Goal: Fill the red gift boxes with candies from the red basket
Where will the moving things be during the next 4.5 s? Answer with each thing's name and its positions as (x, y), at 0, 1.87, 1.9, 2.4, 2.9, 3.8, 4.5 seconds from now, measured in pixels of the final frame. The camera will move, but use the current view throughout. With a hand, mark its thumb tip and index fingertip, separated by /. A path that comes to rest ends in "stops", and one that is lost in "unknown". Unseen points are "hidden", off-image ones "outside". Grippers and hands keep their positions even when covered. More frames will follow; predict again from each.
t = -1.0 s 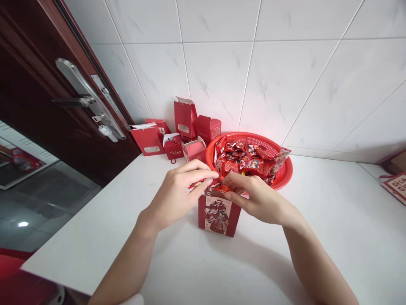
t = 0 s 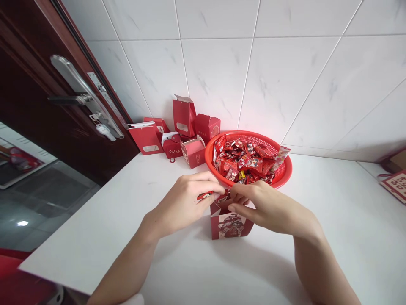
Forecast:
red gift box with wedding couple illustration: (231, 219) (236, 230) (235, 229) (233, 224) (229, 227) (233, 229) (232, 225)
few red wrapped candies: (223, 202) (238, 227) stops
small red wrapped candy: (203, 197) (216, 219) (214, 215) (225, 206) (236, 198) hidden hidden
left hand: (213, 190)/(225, 199) (217, 224)/(203, 232) (220, 220)/(204, 228) (229, 179)/(210, 217) (227, 202)/(206, 216) (208, 210)/(224, 216) (213, 212)/(217, 224)

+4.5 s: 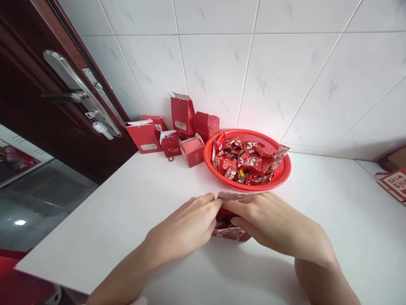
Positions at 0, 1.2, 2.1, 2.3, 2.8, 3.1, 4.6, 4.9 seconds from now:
red gift box with wedding couple illustration: (231, 224) (225, 205) (230, 209) (233, 211) (231, 210) (231, 213) hidden hidden
small red wrapped candy: hidden (252, 187) (270, 179) (272, 178) hidden hidden hidden hidden
left hand: (212, 211)/(216, 223) (219, 189)/(224, 186) (219, 175)/(221, 168) (219, 175)/(219, 174) (217, 183)/(224, 186) (219, 198)/(222, 195) (244, 197)/(228, 202) (243, 200)/(229, 204)
right hand: (237, 213)/(228, 221) (248, 187)/(247, 194) (253, 185)/(235, 169) (253, 183)/(235, 174) (248, 189)/(235, 189) (248, 188)/(241, 190) unknown

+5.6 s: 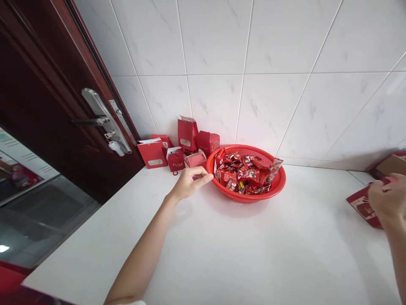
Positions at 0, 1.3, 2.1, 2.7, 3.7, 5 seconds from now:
red gift box with wedding couple illustration: (368, 205) (386, 200) stops
small red gift box with white interior: (196, 161) (193, 175) (230, 224) (226, 226) (231, 233) (229, 229)
left hand: (214, 175)/(207, 183) (177, 173)/(184, 169) (219, 239)/(227, 195) (212, 236)/(221, 207) (216, 220)/(221, 202) (219, 220)/(222, 211)
right hand: (371, 177)/(373, 171) (241, 232)/(232, 233) (239, 237)/(231, 208) (240, 249)/(227, 206) (244, 262)/(237, 218) (243, 214)/(251, 214)

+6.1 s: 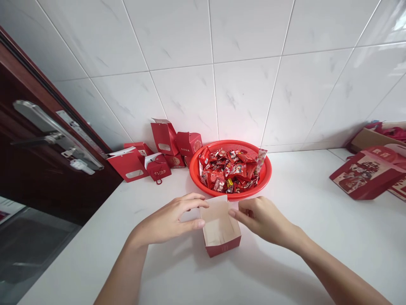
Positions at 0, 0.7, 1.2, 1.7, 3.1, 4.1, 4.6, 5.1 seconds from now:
handful of red, yellow and white wrapped candies: hidden hidden hidden (221, 174) (217, 172) (220, 163) (227, 162) (225, 163)
left hand: (208, 222)/(211, 209) (207, 187)/(207, 186) (215, 174)/(216, 172) (222, 177)/(217, 179) (219, 178)/(217, 177) (222, 167)/(222, 157) (221, 158)/(221, 157) (220, 161)/(218, 157)
right hand: (232, 209)/(253, 220) (240, 191)/(238, 200) (240, 193)/(238, 200) (240, 191)/(238, 200) (239, 191)/(237, 199) (219, 166)/(220, 162) (226, 167)/(225, 160) (219, 176)/(220, 163)

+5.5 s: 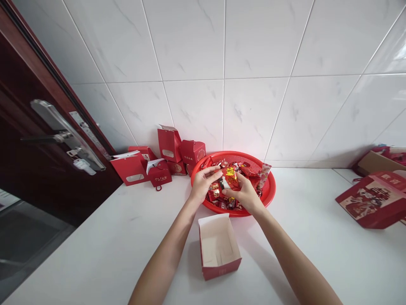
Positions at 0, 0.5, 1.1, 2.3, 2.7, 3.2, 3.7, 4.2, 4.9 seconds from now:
handful of red, yellow and white wrapped candies: (228, 177) (228, 177) (244, 177) (238, 178) (236, 177) (242, 174) (237, 175) (236, 174) (240, 173)
left hand: (222, 172)/(221, 168) (221, 171)/(220, 170) (219, 188)/(222, 189) (230, 176)/(232, 178) (225, 168)/(227, 176) (230, 178)/(231, 173) (225, 174)/(225, 163) (232, 183)/(227, 170) (219, 164)/(222, 167)
right hand: (222, 190)/(223, 176) (223, 186)/(223, 175) (247, 182)/(243, 178) (242, 181)/(234, 167) (234, 175)/(237, 185) (239, 170)/(240, 173) (237, 176)/(238, 176) stops

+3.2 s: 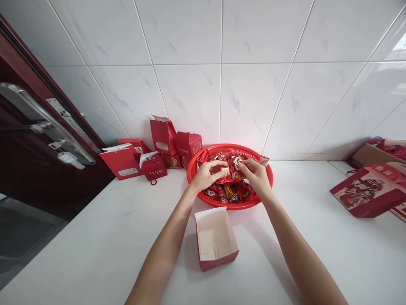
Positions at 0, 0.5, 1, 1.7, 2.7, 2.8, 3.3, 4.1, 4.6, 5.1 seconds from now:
left hand: (227, 171)/(228, 166) (221, 167)/(221, 155) (229, 176)/(224, 163) (216, 157)/(219, 160) (218, 169)/(221, 167) (219, 166)/(222, 167) (218, 164)/(222, 161) (226, 169)/(231, 164) (231, 172)/(232, 159) (230, 169)/(229, 158)

